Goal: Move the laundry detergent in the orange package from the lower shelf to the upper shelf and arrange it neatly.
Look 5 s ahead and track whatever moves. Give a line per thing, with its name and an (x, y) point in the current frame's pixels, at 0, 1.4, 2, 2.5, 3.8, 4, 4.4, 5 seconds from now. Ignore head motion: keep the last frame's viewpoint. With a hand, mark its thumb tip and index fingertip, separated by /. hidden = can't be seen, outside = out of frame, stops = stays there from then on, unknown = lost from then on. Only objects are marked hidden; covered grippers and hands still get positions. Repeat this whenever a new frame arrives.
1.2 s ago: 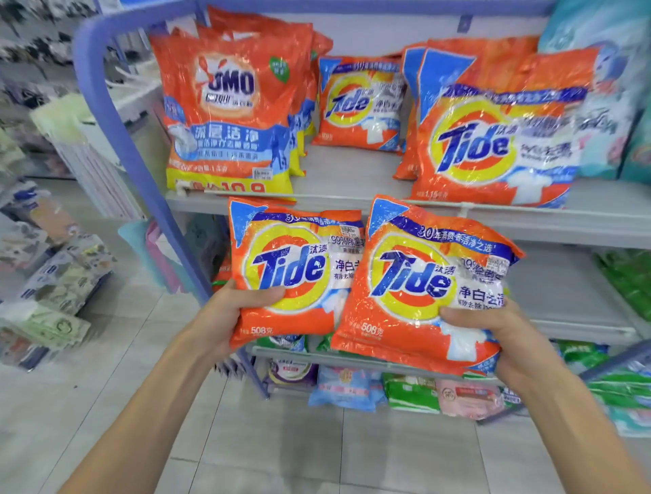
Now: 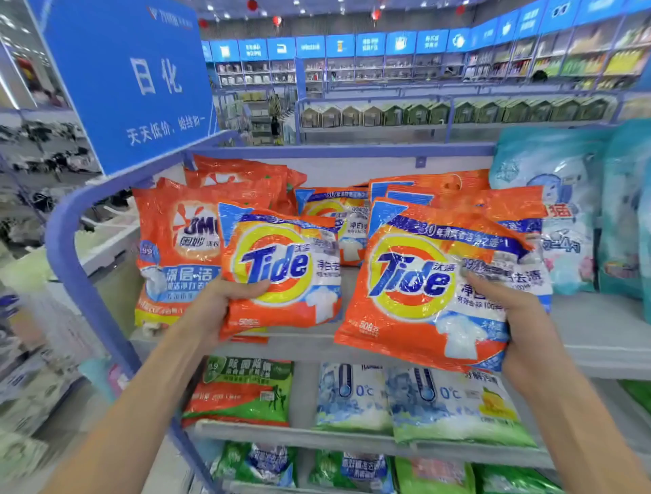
small orange Tide detergent bag: (282, 273) (335, 240) (326, 202) stops
small orange Tide detergent bag: (432, 290) (438, 262) (400, 257) (327, 235) (329, 250) (328, 253) (331, 258) (331, 258)
left hand: (280, 288)/(286, 279) (307, 198)/(302, 202) (313, 235)/(304, 216) (307, 245)/(292, 238) (333, 291)/(311, 241) (326, 296)/(311, 254) (327, 344)/(310, 314) (383, 486)/(358, 439)
right hand: (459, 276)/(447, 271) (459, 257)/(447, 252) (413, 243)/(407, 246) (355, 205)/(353, 219) (360, 288)/(350, 247) (354, 299)/(349, 270) (378, 353)/(378, 323) (485, 489)/(494, 446)

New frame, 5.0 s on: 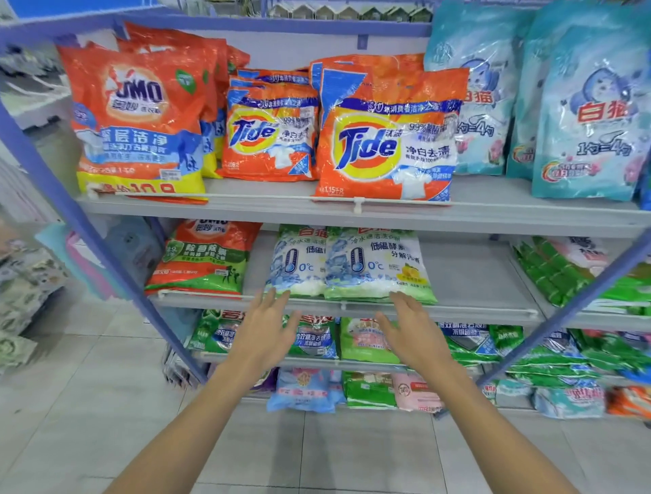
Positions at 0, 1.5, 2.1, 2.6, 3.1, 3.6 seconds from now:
white and green Baimao detergent bag: (376, 264) (394, 264) (383, 256) (360, 262) stops
left hand: (301, 310)/(287, 286) (367, 264)/(351, 262) (352, 251)/(338, 246) (325, 269)/(309, 265) (331, 274)/(305, 270) (324, 298)/(307, 294)
right hand: (379, 311)/(395, 290) (415, 263)/(427, 261) (408, 256)/(410, 254) (390, 249)/(393, 254) (387, 265)/(398, 270) (403, 280)/(407, 278)

